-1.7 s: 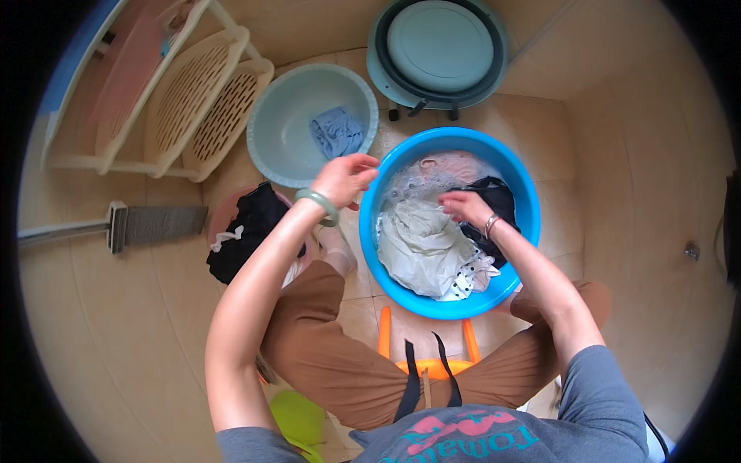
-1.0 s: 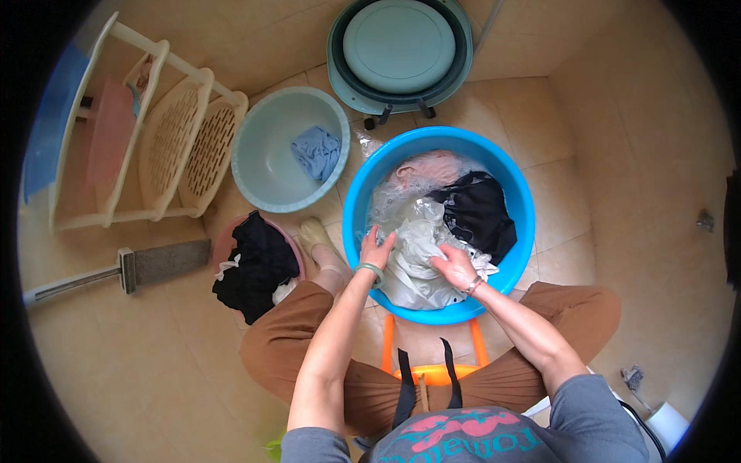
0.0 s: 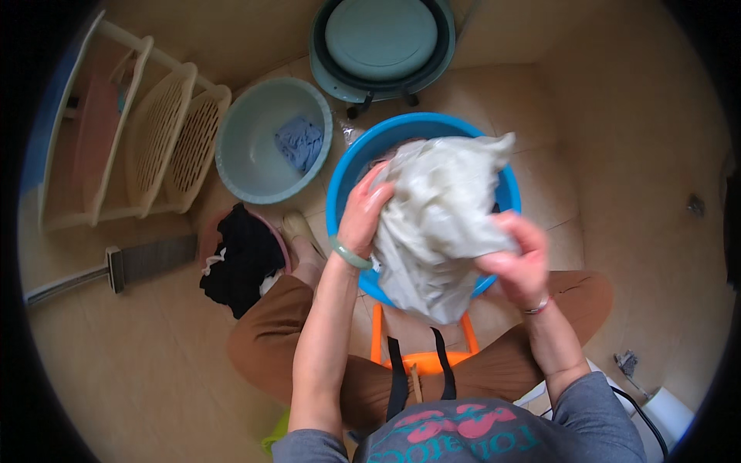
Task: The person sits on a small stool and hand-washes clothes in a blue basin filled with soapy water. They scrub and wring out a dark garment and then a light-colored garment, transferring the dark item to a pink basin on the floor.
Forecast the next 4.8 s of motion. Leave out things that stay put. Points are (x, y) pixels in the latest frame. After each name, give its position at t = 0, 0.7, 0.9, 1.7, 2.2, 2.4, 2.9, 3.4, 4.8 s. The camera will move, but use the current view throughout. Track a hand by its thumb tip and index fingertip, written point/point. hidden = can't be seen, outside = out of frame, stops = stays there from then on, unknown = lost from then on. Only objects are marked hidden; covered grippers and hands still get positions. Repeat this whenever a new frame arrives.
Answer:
pale gray-green garment: (440, 220) (394, 217) (397, 225) (392, 216) (403, 199) (399, 204) (405, 223) (406, 231) (409, 222)
left hand: (395, 187)/(403, 167) (397, 236)/(391, 217) (396, 234)/(392, 216) (376, 186)/(378, 190) (357, 191)/(364, 186) (382, 220)/(379, 208) (398, 226)/(393, 216) (391, 205)/(384, 202) (431, 251)/(428, 239)
right hand: (482, 260)/(481, 245) (399, 235)/(396, 214) (401, 232)/(398, 215) (392, 198)/(401, 200) (397, 246)/(398, 236) (403, 254)/(402, 236) (405, 237)/(406, 228) (410, 203)/(411, 195) (460, 256)/(453, 260)

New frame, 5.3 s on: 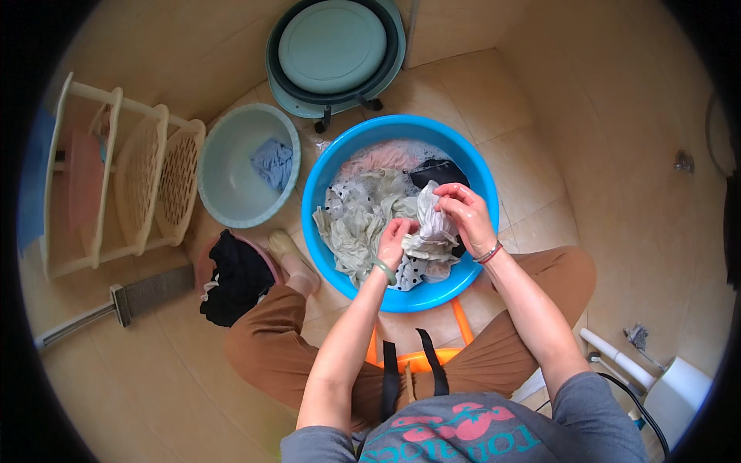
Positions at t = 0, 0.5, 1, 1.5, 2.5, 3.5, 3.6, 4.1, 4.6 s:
pale gray-green garment: (384, 226) (396, 221) (419, 220) (417, 216) (382, 216) (389, 215) (394, 218) (386, 216) (382, 214)
left hand: (413, 217)/(422, 219) (440, 258)/(439, 241) (460, 323)/(476, 284) (385, 202)/(376, 188) (387, 209)/(397, 213) (381, 217)/(395, 220) (379, 215)/(393, 216) (378, 224)/(391, 230) (384, 226)/(396, 227)
right hand: (454, 200)/(447, 191) (446, 201)/(434, 213) (465, 192)/(449, 174) (434, 217)/(425, 176) (401, 221)/(404, 225) (382, 246)/(389, 250) (378, 251)/(385, 254) (379, 246)/(383, 246) (395, 230)/(400, 232)

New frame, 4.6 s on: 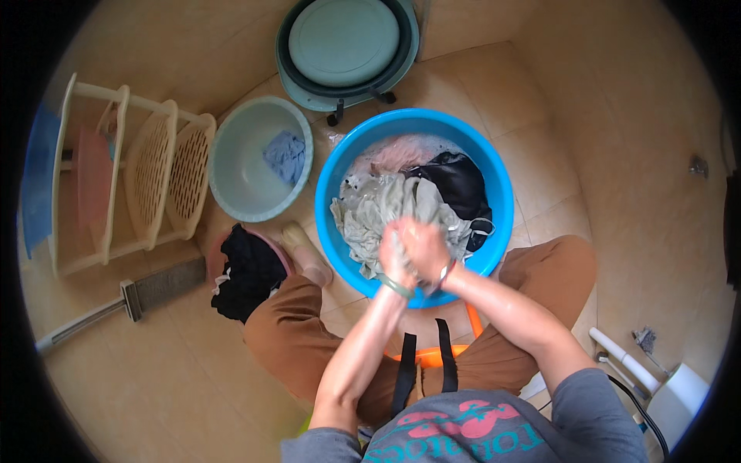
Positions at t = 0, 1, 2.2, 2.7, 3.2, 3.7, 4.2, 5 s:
pale gray-green garment: (388, 212) (390, 218) (396, 232) (400, 229) (405, 214) (400, 232) (402, 221) (415, 215)
left hand: (391, 224)/(403, 225) (406, 220)/(418, 219) (400, 250)/(376, 267) (354, 229)/(342, 238) (376, 211)/(364, 188) (355, 193)/(388, 181) (378, 186)/(387, 169) (366, 201)/(360, 177)
right hand: (402, 230)/(407, 231) (422, 214)/(426, 212) (405, 240)/(397, 219) (432, 211)/(430, 191) (451, 178)/(439, 147) (410, 216)/(403, 192) (387, 291)/(370, 282) (449, 171)/(443, 159)

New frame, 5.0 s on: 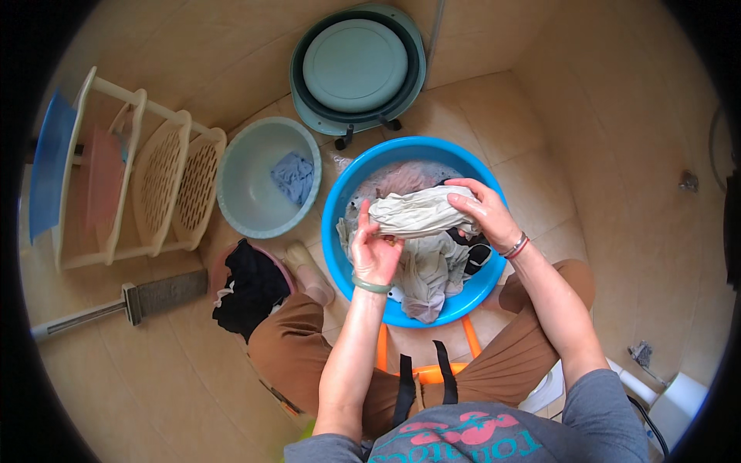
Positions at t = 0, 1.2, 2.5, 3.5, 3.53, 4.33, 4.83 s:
pale gray-green garment: (419, 237) (413, 239) (422, 248) (422, 235) (423, 235) (401, 236) (395, 241)
left hand: (373, 222)/(368, 200) (428, 224)/(420, 221) (372, 204)/(390, 209) (387, 208)/(391, 210) (385, 207)/(390, 211) (368, 196)/(388, 217) (386, 223)/(404, 234)
right hand: (452, 196)/(447, 185) (450, 190)/(436, 190) (439, 199)/(436, 198) (454, 179)/(448, 172) (453, 179)/(447, 170) (405, 269)/(395, 256) (393, 268)/(390, 261)

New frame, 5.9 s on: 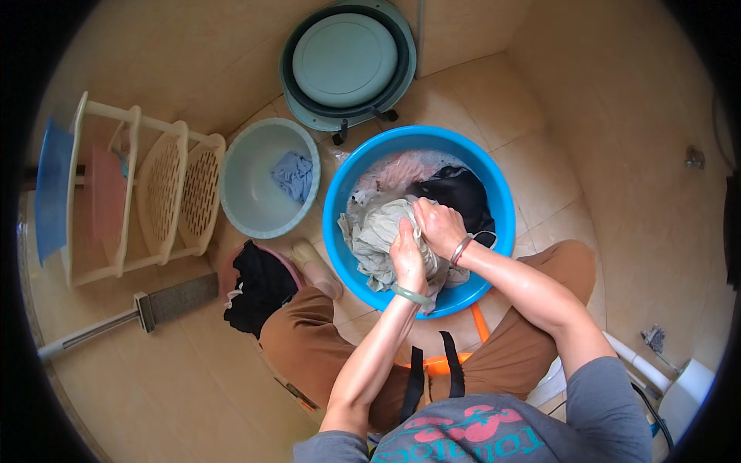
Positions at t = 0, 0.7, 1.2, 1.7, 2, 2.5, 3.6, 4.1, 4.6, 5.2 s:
pale gray-green garment: (388, 237) (403, 238) (385, 239) (407, 239) (411, 237) (397, 234) (385, 238) (384, 235) (381, 236) (403, 239)
left hand: (402, 220)/(417, 221) (356, 203)/(387, 190) (406, 220)/(419, 219) (380, 216)/(403, 210) (382, 206)/(379, 200) (383, 208)/(409, 198) (397, 229)/(410, 224) (394, 230)/(411, 228) (397, 229)/(408, 229) (385, 227)/(395, 231)
right hand: (414, 209)/(421, 211) (415, 199)/(416, 195) (413, 208)/(418, 214) (418, 187)/(422, 200) (446, 183)/(436, 191) (437, 242)/(421, 231) (410, 222)/(418, 224) (409, 227)/(419, 225) (404, 232)/(415, 226) (392, 269)/(397, 264)

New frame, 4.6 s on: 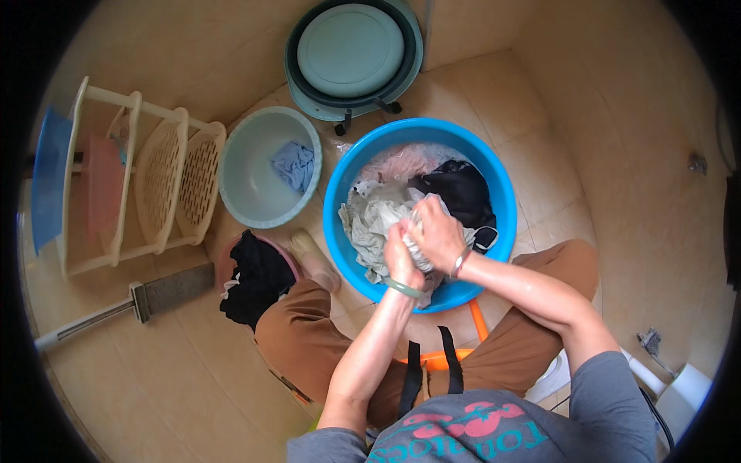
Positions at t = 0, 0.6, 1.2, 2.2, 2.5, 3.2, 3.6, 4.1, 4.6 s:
pale gray-green garment: (382, 229) (404, 232) (388, 230) (404, 237) (404, 219) (394, 225) (401, 222) (425, 210) (406, 233)
left hand: (398, 223)/(409, 223) (386, 220)/(397, 224) (392, 230)/(404, 231) (506, 280)/(513, 260) (449, 263)/(458, 254) (407, 231)/(420, 228) (419, 216)/(429, 223) (454, 248)/(455, 239) (404, 234)/(399, 222)
right hand: (406, 226)/(416, 220) (393, 263)/(398, 258) (405, 236)/(408, 236) (431, 227)/(422, 218) (458, 193)/(451, 178) (423, 215)/(427, 220) (433, 200)/(439, 209) (472, 158)/(468, 161) (412, 291)/(404, 286)

